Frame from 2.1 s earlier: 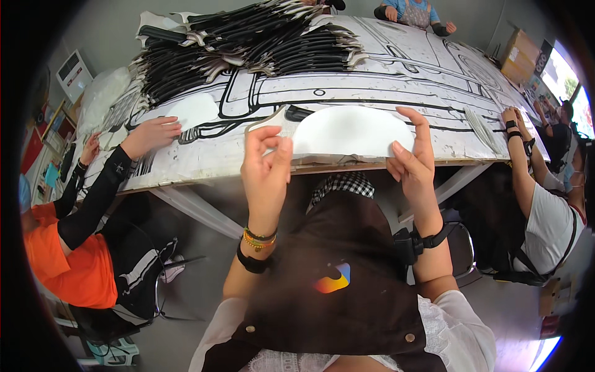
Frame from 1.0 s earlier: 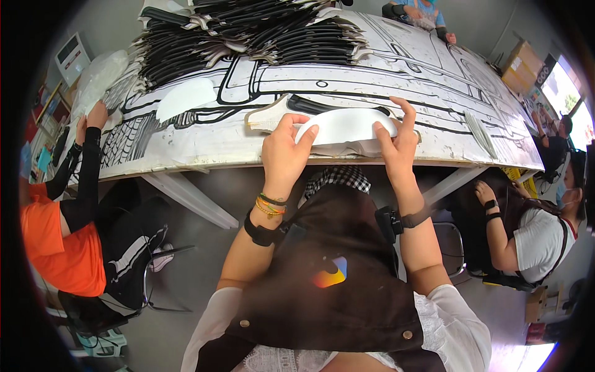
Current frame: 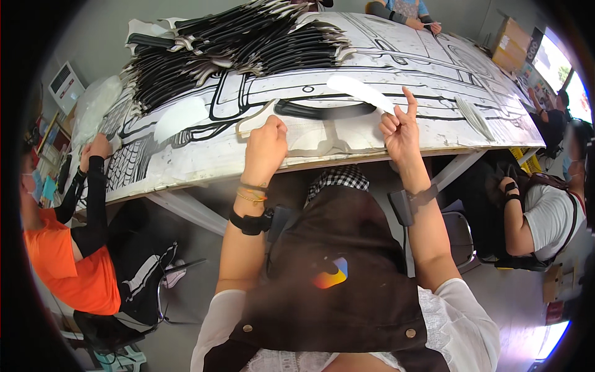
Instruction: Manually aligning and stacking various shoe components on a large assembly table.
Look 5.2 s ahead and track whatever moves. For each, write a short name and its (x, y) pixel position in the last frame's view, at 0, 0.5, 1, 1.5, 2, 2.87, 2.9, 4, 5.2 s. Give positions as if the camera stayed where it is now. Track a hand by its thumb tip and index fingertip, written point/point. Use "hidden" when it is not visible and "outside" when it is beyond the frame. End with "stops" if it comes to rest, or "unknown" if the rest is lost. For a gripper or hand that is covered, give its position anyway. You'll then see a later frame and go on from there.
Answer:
white half-moon heel stiffener: (363, 92) (343, 97) (336, 109) (329, 121) (330, 133) (330, 138) stops
left hand: (280, 129)/(283, 133) (281, 133)/(278, 136) (278, 134)/(271, 141) (300, 115)/(297, 116) (303, 130)/(296, 127) (307, 133)/(298, 130) (308, 134)/(298, 131) (315, 135)/(301, 133) (313, 132)/(303, 131)
right hand: (398, 105)/(403, 88) (382, 101)/(389, 84) (375, 104)/(374, 89) (358, 117)/(354, 102) (358, 134)/(350, 113) (363, 133)/(353, 139) (363, 133)/(354, 140) (365, 135)/(359, 144) (371, 138)/(370, 143)

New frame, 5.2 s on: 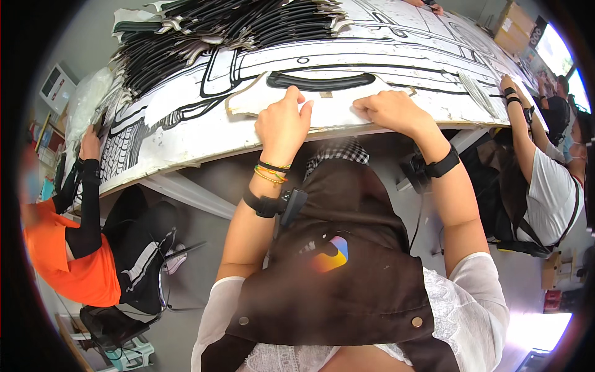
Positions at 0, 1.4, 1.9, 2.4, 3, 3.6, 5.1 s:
white half-moon heel stiffener: (330, 113) (335, 110) (332, 109) (328, 111) (322, 112) (325, 109) (308, 105)
left hand: (309, 104)/(298, 104) (311, 103)/(292, 102) (310, 102)/(292, 101) (311, 103)/(292, 103) (309, 103)/(291, 102) (313, 101)/(292, 97) (282, 94)/(277, 95)
right hand: (371, 111)/(370, 116) (366, 114)/(371, 116) (362, 112)/(364, 113) (364, 114)/(368, 110) (325, 61)/(328, 84) (347, 61)/(349, 80) (303, 95)/(301, 92)

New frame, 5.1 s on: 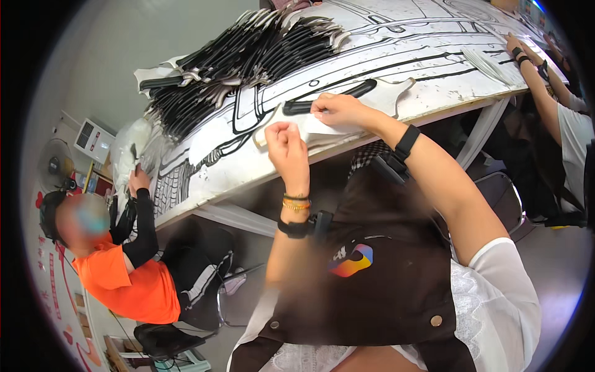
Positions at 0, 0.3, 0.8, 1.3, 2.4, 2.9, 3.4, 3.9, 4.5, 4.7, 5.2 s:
white half-moon heel stiffener: (321, 127) (318, 129) (315, 129) (319, 135) (323, 142) (325, 129) (335, 128) (327, 147) (334, 155) stops
beige shoe upper with black padded collar: (335, 121) (335, 121) (335, 121) (334, 120) (335, 124) (332, 117) (343, 116) (338, 131) (340, 139) stops
left hand: (293, 124)/(289, 126) (276, 149)/(274, 160) (291, 135)/(280, 138) (301, 139)/(291, 143) (306, 141)/(291, 149) (300, 123)/(305, 121) (309, 137)/(317, 125) (304, 155)/(308, 157) (315, 164)/(319, 167) (315, 166)/(320, 169) (325, 161)/(335, 159)
right hand: (315, 120)/(315, 116) (312, 121)/(311, 118) (308, 128)/(315, 117) (311, 130)/(317, 119) (315, 130)/(318, 122) (322, 114)/(321, 107) (329, 117)/(328, 107) (317, 135)/(318, 131) (321, 139)/(324, 133) (321, 143)/(324, 135) (325, 142)/(322, 134)

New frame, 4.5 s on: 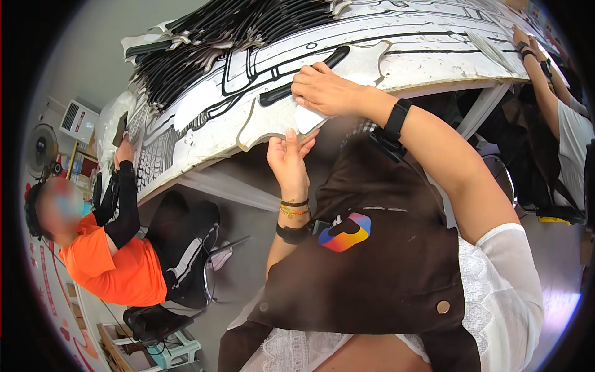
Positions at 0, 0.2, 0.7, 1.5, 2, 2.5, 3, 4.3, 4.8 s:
white half-moon heel stiffener: (311, 119) (312, 121) (310, 120) (329, 107) (324, 128) hidden hidden hidden hidden
beige shoe upper with black padded collar: (314, 100) (314, 101) (314, 100) (321, 97) (324, 118) (366, 177) (356, 164) (366, 176) (378, 169)
left hand: (289, 127)/(295, 131) (290, 129)/(295, 132) (300, 124)/(311, 123) (312, 122)/(323, 128) (262, 151)/(287, 152) (336, 159)/(300, 131) (334, 157)/(307, 174) (292, 147)/(305, 167) (374, 170)/(352, 143)
right hand: (297, 102)/(301, 97) (297, 106)/(302, 98) (301, 106)/(299, 98) (344, 88)/(329, 72) (375, 121)/(366, 112) (401, 155)/(396, 148) (407, 115)/(395, 85) (429, 122)/(419, 132) (428, 138)/(419, 141)

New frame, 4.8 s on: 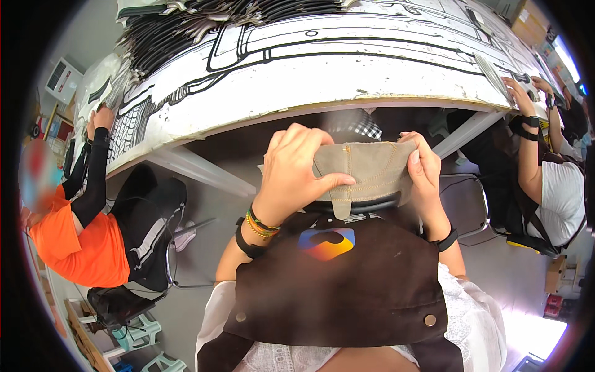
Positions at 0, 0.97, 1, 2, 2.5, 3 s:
beige shoe upper with black padded collar: (351, 173) (338, 117) (341, 118) (349, 139) stops
left hand: (347, 174)/(329, 143) (280, 129)/(296, 135) (284, 130)/(300, 136) (326, 128)/(323, 121) (322, 141)/(323, 139) (319, 123)/(321, 117)
right hand: (410, 151)/(400, 151) (386, 162)/(370, 131) (381, 162)/(370, 130) (375, 172)/(365, 143) (369, 185)/(358, 152) (368, 186)/(357, 155)

